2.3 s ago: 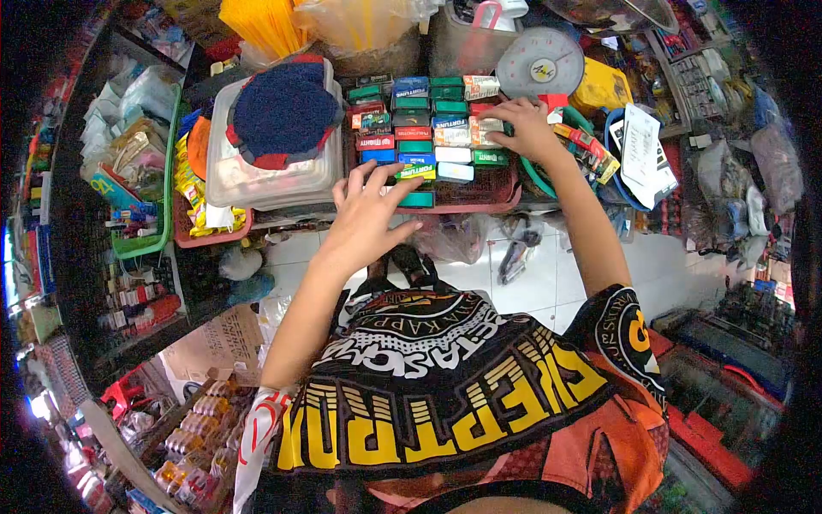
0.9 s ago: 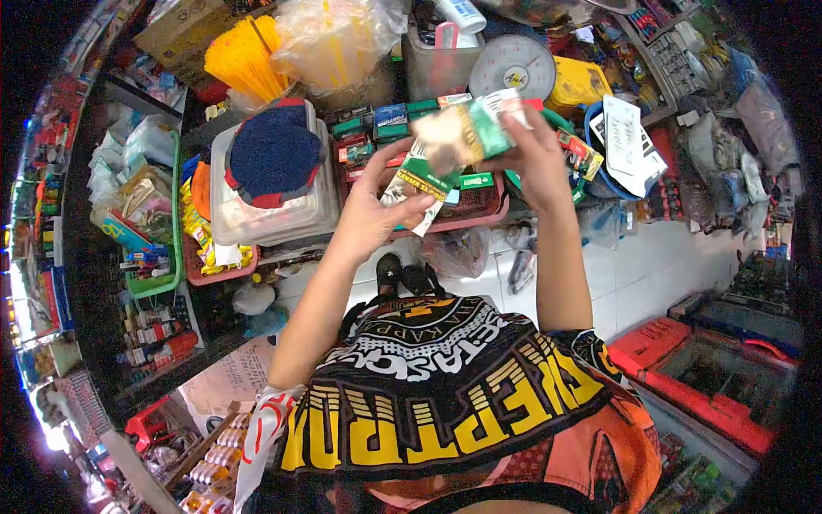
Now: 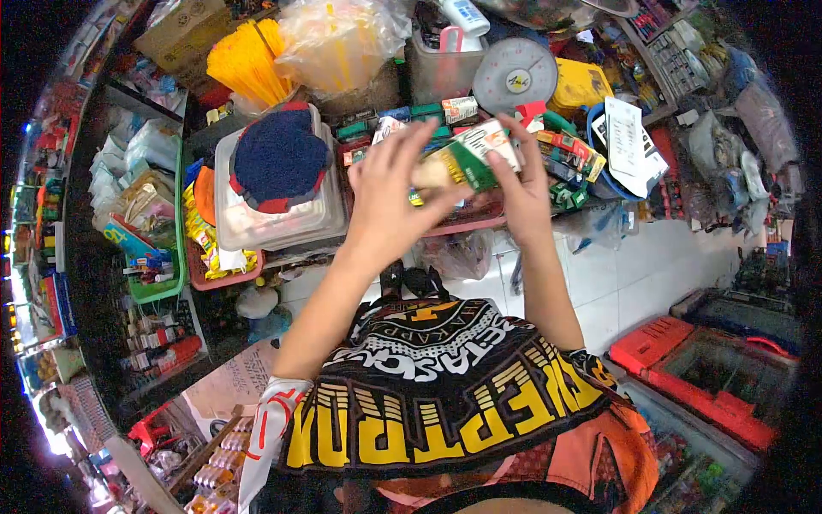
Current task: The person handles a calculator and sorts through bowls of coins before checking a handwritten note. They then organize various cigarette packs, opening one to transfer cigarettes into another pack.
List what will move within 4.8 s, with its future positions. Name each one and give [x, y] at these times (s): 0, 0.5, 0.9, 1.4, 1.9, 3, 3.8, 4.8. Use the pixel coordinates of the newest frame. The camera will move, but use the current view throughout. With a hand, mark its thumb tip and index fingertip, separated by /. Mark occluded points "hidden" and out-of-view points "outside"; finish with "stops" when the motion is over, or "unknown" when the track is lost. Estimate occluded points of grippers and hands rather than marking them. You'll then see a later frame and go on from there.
green and white Chesterfield pack: [389, 132] [389, 132] [389, 132] [389, 132] [387, 150] [295, 182] stops
green and white Chesterfield pack: [465, 161] [439, 181] [441, 186] [244, 151] [255, 163] [243, 176] [245, 168] [245, 168]
green and white Chesterfield pack: [460, 109] [460, 109] [460, 109] [460, 109] [460, 109] [428, 87] [379, 130] [260, 170]
left hand: [454, 195]/[431, 123] [424, 218]/[427, 150] [432, 221]/[425, 133] [275, 155]/[192, 130] [271, 179]/[227, 152] [244, 192]/[212, 171] [268, 213]/[237, 184] [282, 189]/[247, 154]
right hand: [490, 154]/[497, 120] [457, 180]/[461, 134] [475, 184]/[462, 133] [455, 146]/[464, 106] [413, 182]/[395, 113] [409, 97]/[417, 69] [412, 114]/[406, 82] [440, 148]/[433, 121]

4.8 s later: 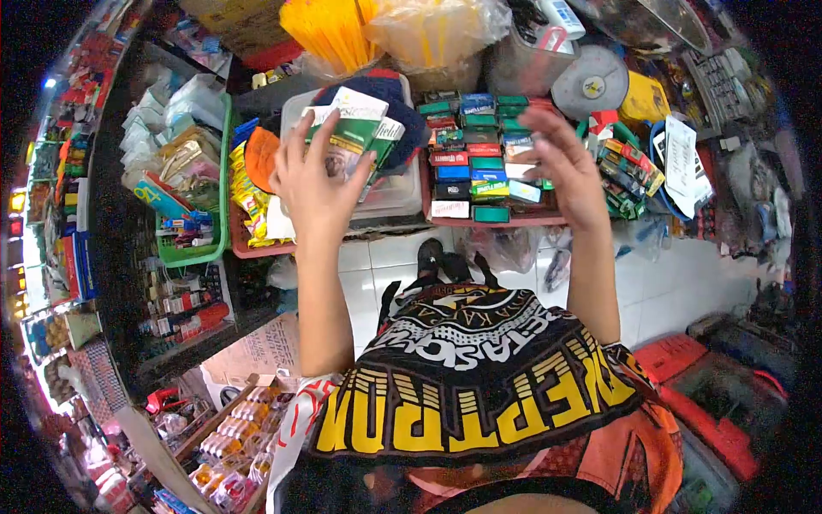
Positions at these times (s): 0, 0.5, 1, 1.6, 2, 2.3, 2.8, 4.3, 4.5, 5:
green and white Chesterfield pack: [380, 145] [380, 145] [380, 145] [380, 145] [380, 145] [380, 145] [380, 145] hidden [441, 104] [455, 130]
green and white Chesterfield pack: [347, 134] [365, 133] [358, 138] [352, 132] [262, 157] [299, 149] [311, 130] [305, 146] [278, 139] [301, 142]
green and white Chesterfield pack: [518, 146] [518, 146] [531, 148] [506, 125] [349, 148] [350, 147] [350, 147] [385, 150] [465, 125] [480, 150]
left hand: [366, 158]/[332, 115] [388, 162]/[366, 120] [369, 172]/[339, 129] [367, 157]/[313, 120] [296, 179]/[203, 172] [319, 170]/[272, 138] [323, 146]/[295, 125] [294, 163]/[282, 148] [274, 152]/[259, 142] [364, 178]/[319, 153]
right hand: [539, 143]/[529, 115] [576, 156]/[579, 140] [542, 156]/[544, 137] [547, 101]/[535, 93] [363, 113]/[386, 89] [409, 112]/[424, 87] [561, 156]/[565, 139] [368, 171]/[413, 115] [471, 126]/[465, 144] [492, 153]/[468, 149]

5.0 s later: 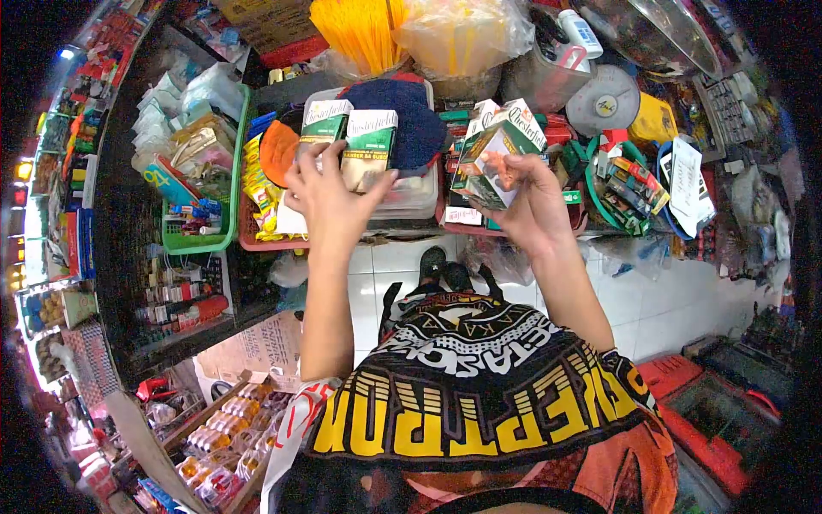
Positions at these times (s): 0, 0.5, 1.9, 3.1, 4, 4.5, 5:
green and white Chesterfield pack: [478, 135] [473, 148] hidden hidden hidden [330, 137] [330, 137]
green and white Chesterfield pack: [369, 149] [388, 153] [367, 160] hidden [382, 155] [414, 135] [436, 100]
green and white Chesterfield pack: [322, 135] [323, 135] [274, 175] [411, 188] [281, 202] stops
green and white Chesterfield pack: [501, 155] [505, 166] [318, 154] [318, 154] [318, 154] [309, 153] [341, 120]
left hand: [383, 176]/[339, 148] [401, 176]/[343, 134] [293, 178]/[266, 144] [418, 237]/[375, 131] [279, 181]/[260, 175] [336, 183]/[287, 149] [363, 173]/[339, 111]
right hand: [512, 159]/[488, 155] [505, 177]/[490, 160] [344, 179]/[337, 110] [409, 221]/[402, 101] [383, 178]/[370, 106] [416, 124]/[423, 86] [443, 86]/[488, 46]

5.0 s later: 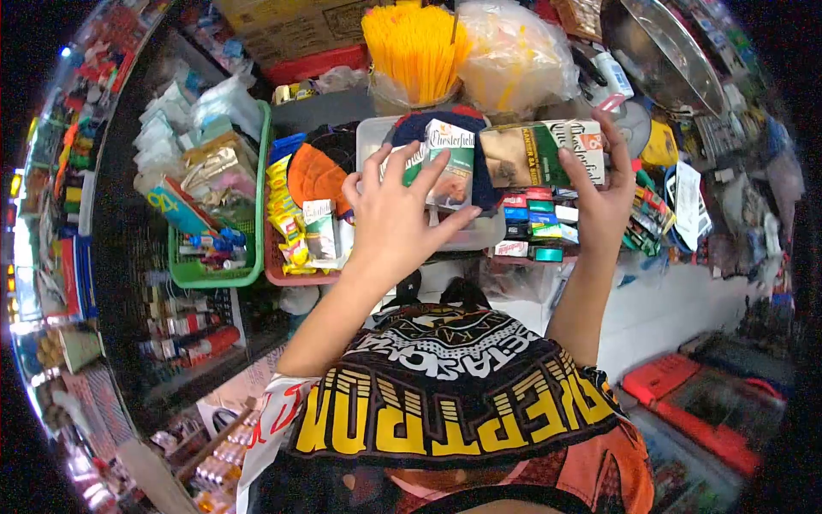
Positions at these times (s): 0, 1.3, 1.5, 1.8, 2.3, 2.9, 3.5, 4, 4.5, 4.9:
green and white Chesterfield pack: [542, 155] [371, 184] [354, 179] [358, 160] [378, 157] [410, 151] [387, 146] [393, 107] [375, 125] [371, 133]
green and white Chesterfield pack: [450, 163] [452, 168] [456, 174] [470, 190] [462, 228] [463, 226] [461, 219] [437, 174] [419, 179] [416, 179]
left hand: [461, 218]/[439, 151] [403, 225]/[348, 187] [402, 202]/[313, 161] [397, 204]/[360, 154] [444, 238]/[423, 182] [442, 254]/[440, 191] [432, 251]/[425, 183] [414, 202]/[417, 140] [407, 209]/[406, 156] [410, 213]/[405, 158]
right hand: [564, 151]/[594, 116] [452, 200]/[441, 114] [457, 200]/[445, 113] [500, 200]/[497, 149] [486, 212]/[475, 171] [477, 226]/[480, 180] [507, 207]/[511, 166] [468, 188]/[466, 155] [444, 191]/[447, 164] [438, 196]/[445, 174]

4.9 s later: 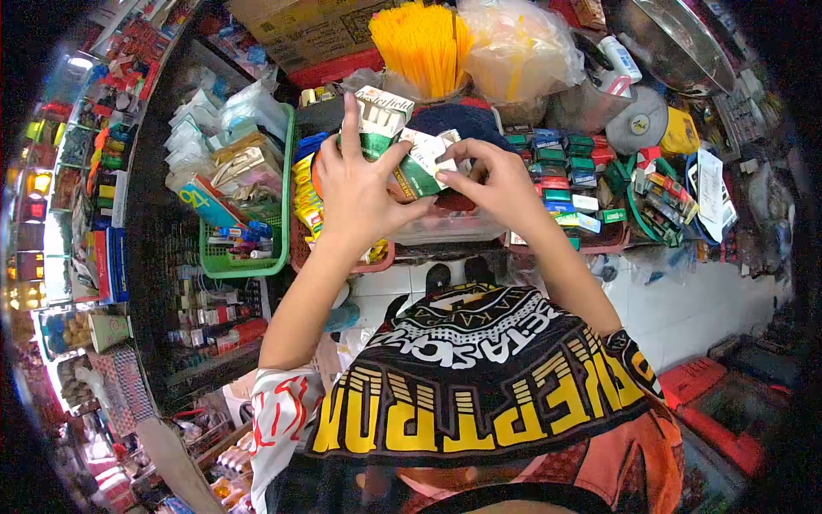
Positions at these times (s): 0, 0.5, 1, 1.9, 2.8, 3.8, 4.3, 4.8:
green and white Chesterfield pack: [378, 125] [373, 130] [377, 129] [402, 154] [412, 173] [420, 185] [430, 190] [437, 191]
green and white Chesterfield pack: [420, 164] [421, 166] [422, 166] [438, 176] hidden hidden hidden hidden
bunch of white cigarettes: hidden [446, 169] [457, 165] [470, 162] [550, 146] [485, 175] [492, 166] [495, 172]
left hand: [419, 198]/[410, 146] [418, 201]/[408, 148] [420, 200]/[410, 148] [421, 208]/[409, 119] [425, 214]/[394, 127] [408, 235]/[425, 131] [420, 235]/[446, 137] [423, 250]/[452, 147]
right hand: [443, 181]/[451, 161] [451, 179]/[446, 162] [452, 176]/[451, 159] [467, 169]/[461, 155] [587, 161]/[583, 133] [528, 191]/[526, 157] [534, 180]/[534, 151] [541, 186]/[537, 159]

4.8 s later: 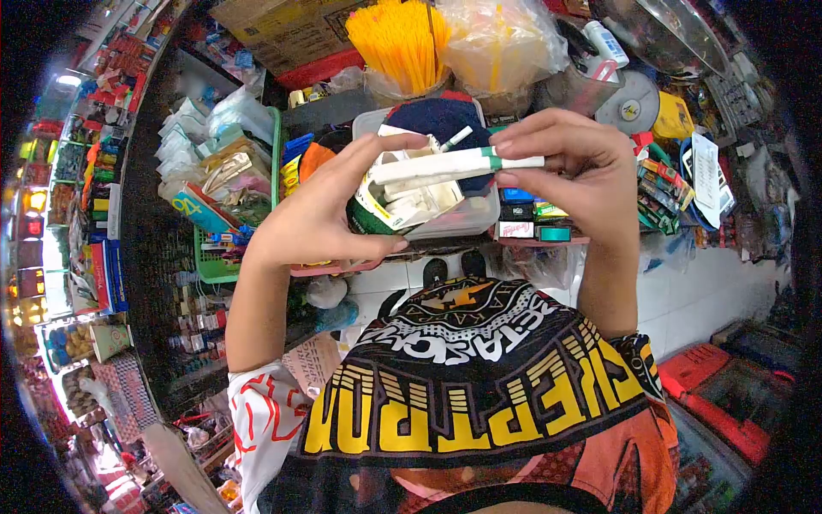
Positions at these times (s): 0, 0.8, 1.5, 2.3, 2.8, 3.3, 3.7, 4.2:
green and white Chesterfield pack: [403, 188] [411, 202] [418, 201] [414, 165] [407, 162] [409, 182] [424, 207] [433, 223]
bunch of white cigarettes: [457, 164] [432, 167] [414, 183] hidden hidden hidden hidden hidden
left hand: [392, 247]/[417, 141] [397, 266]/[420, 157] [406, 258]/[419, 143] [425, 210]/[398, 112] [433, 206]/[374, 105] [427, 212]/[362, 131] [432, 234]/[410, 167] [442, 254]/[406, 199]
right hand: [508, 176]/[501, 147] [487, 165]/[464, 151] [451, 185]/[430, 175] unknown

